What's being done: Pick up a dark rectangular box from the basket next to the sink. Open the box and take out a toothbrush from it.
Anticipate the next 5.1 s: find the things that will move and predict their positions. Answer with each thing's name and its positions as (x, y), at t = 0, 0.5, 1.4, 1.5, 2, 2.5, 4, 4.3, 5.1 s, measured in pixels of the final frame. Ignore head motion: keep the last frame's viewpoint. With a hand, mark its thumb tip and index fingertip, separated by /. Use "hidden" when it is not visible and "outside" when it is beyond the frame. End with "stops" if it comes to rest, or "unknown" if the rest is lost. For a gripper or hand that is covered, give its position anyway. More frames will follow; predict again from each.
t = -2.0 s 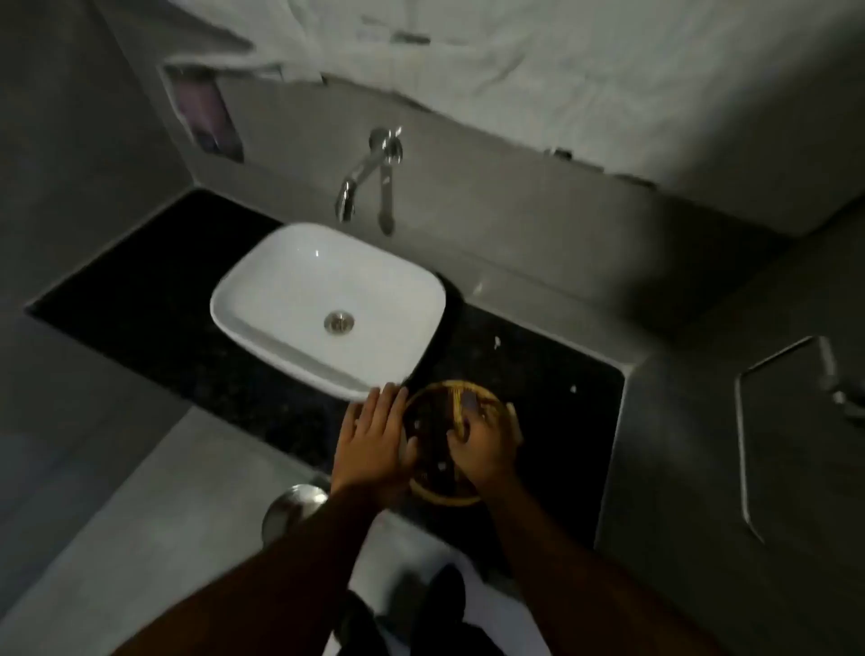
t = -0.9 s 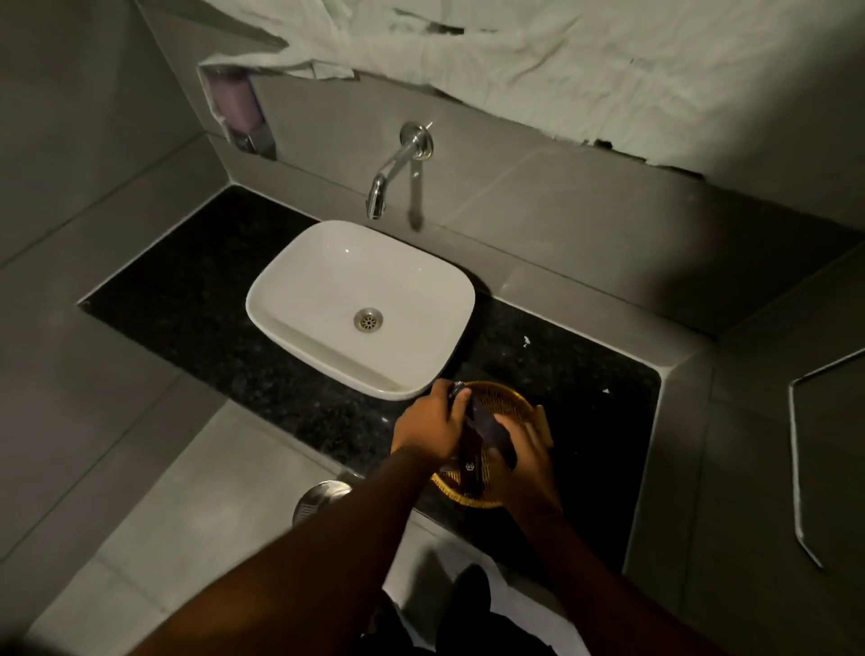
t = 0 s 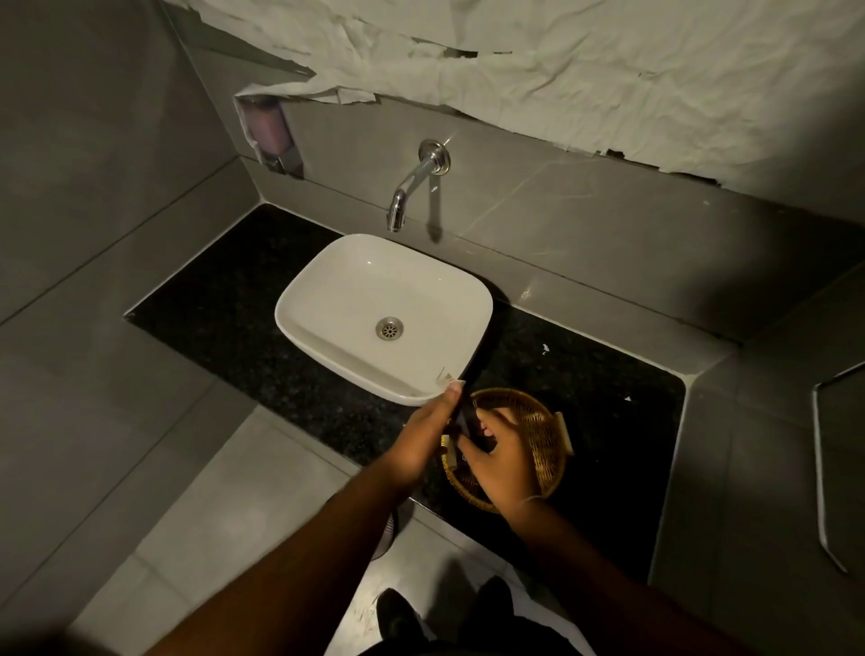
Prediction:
dark rectangular toothbrush box: (468, 414) (444, 416) (475, 436) (475, 438) (467, 442) (464, 449) (412, 362) (408, 368) (376, 347)
left hand: (454, 387)/(480, 408) (443, 383)/(450, 414) (467, 435)/(453, 407) (473, 432)/(461, 401) (473, 423)/(461, 390) (472, 400)/(469, 370) (478, 363)/(431, 343) (480, 379)/(428, 343) (411, 305)/(383, 335)
right hand: (459, 439)/(460, 420) (462, 406)/(433, 408) (498, 421)/(478, 426) (494, 418)/(466, 431) (474, 430)/(458, 431) (458, 426)/(446, 444) (412, 415)/(397, 435) (413, 422)/(391, 451) (411, 468)/(431, 485)

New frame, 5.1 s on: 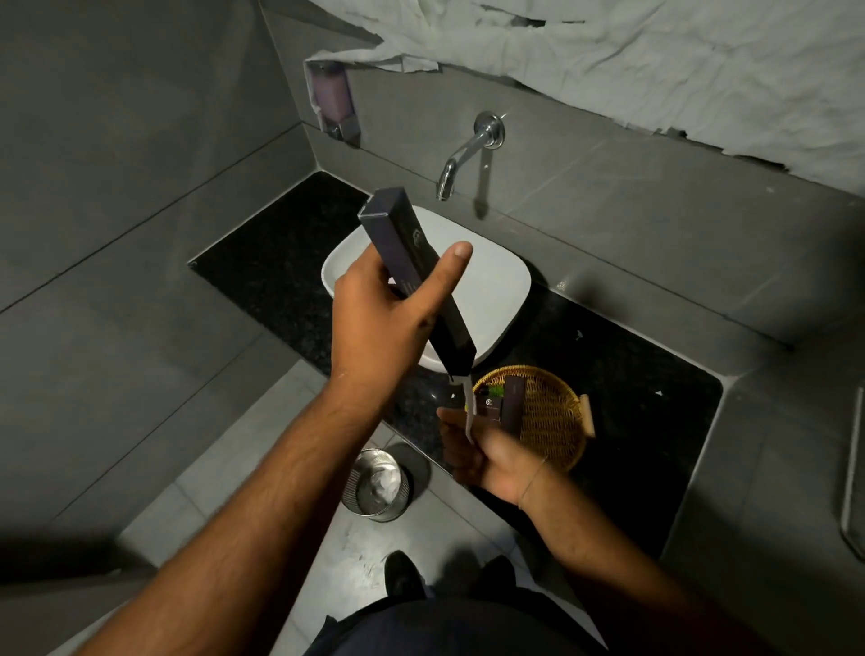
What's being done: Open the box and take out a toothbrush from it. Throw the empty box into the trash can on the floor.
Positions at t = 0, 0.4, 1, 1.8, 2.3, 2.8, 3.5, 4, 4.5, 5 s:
dark rectangular toothbrush box: (420, 281) (417, 293) (404, 296) (401, 285) (456, 292) (497, 290) (496, 305) (311, 364) (338, 462) (364, 461)
white toothbrush: (469, 404) (534, 415) (509, 402) (548, 377) (549, 381) (567, 378) (533, 389) (517, 394) (542, 459) (531, 463)
small red and white toothpaste tube: hidden hidden hidden hidden hidden hidden hidden (501, 415) (504, 445) (508, 476)
left hand: (457, 241)/(427, 275) (419, 235)/(416, 278) (396, 243)/(404, 274) (406, 243)/(408, 272) (492, 256)/(458, 249) (543, 277)/(490, 262) (531, 295)/(489, 288) (290, 321)/(294, 333) (337, 454)/(325, 461) (309, 485)/(310, 481)
right hand: (436, 416)/(453, 433) (464, 402)/(464, 386) (459, 369)/(459, 356) (459, 362)/(466, 374) (457, 361)/(448, 380) (462, 355)/(457, 373) (474, 344)/(462, 372) (482, 398)/(501, 417) (519, 471)/(517, 486) (514, 474)/(505, 487)

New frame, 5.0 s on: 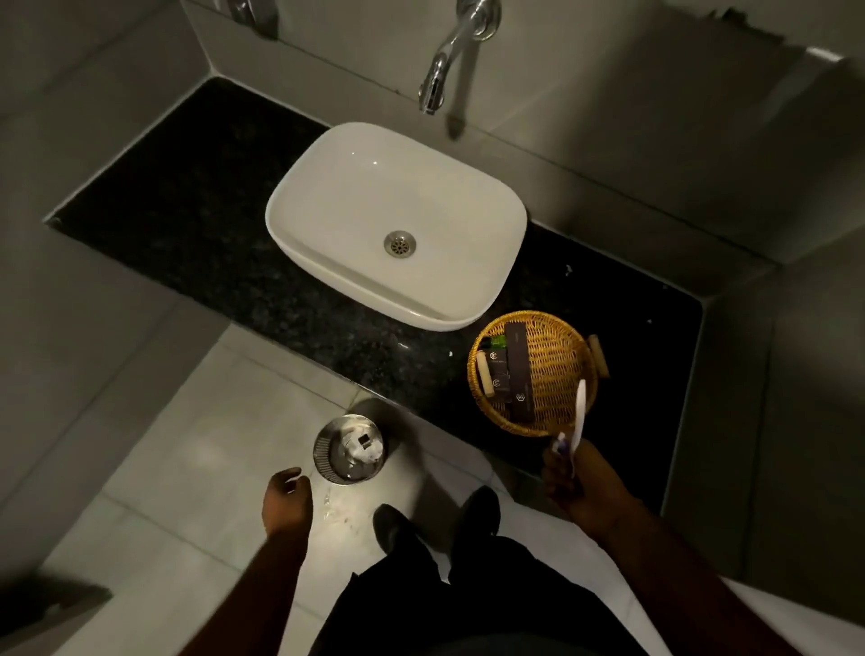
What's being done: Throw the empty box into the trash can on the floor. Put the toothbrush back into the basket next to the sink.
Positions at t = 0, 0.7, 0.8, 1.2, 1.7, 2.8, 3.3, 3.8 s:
white toothbrush: (577, 423) (545, 347) (552, 340) (640, 343) (650, 337) (586, 330) (553, 376) (552, 377)
small red and white toothpaste tube: (561, 444) (574, 384) (579, 373) (550, 371) (552, 370) (588, 369) hidden hidden
left hand: (306, 484)/(304, 477) (564, 377)/(579, 383) (571, 370)/(577, 378) (539, 374)/(536, 367) (547, 381)/(539, 357) (533, 355)/(534, 354) (518, 363)/(520, 359) (519, 359)/(520, 359)
right hand: (556, 436)/(558, 455) (570, 359)/(573, 370) (580, 345)/(585, 348) (632, 349)/(619, 361) (636, 340)/(633, 333) (598, 304)/(590, 316) (555, 330)/(547, 350) (561, 362)/(564, 362)

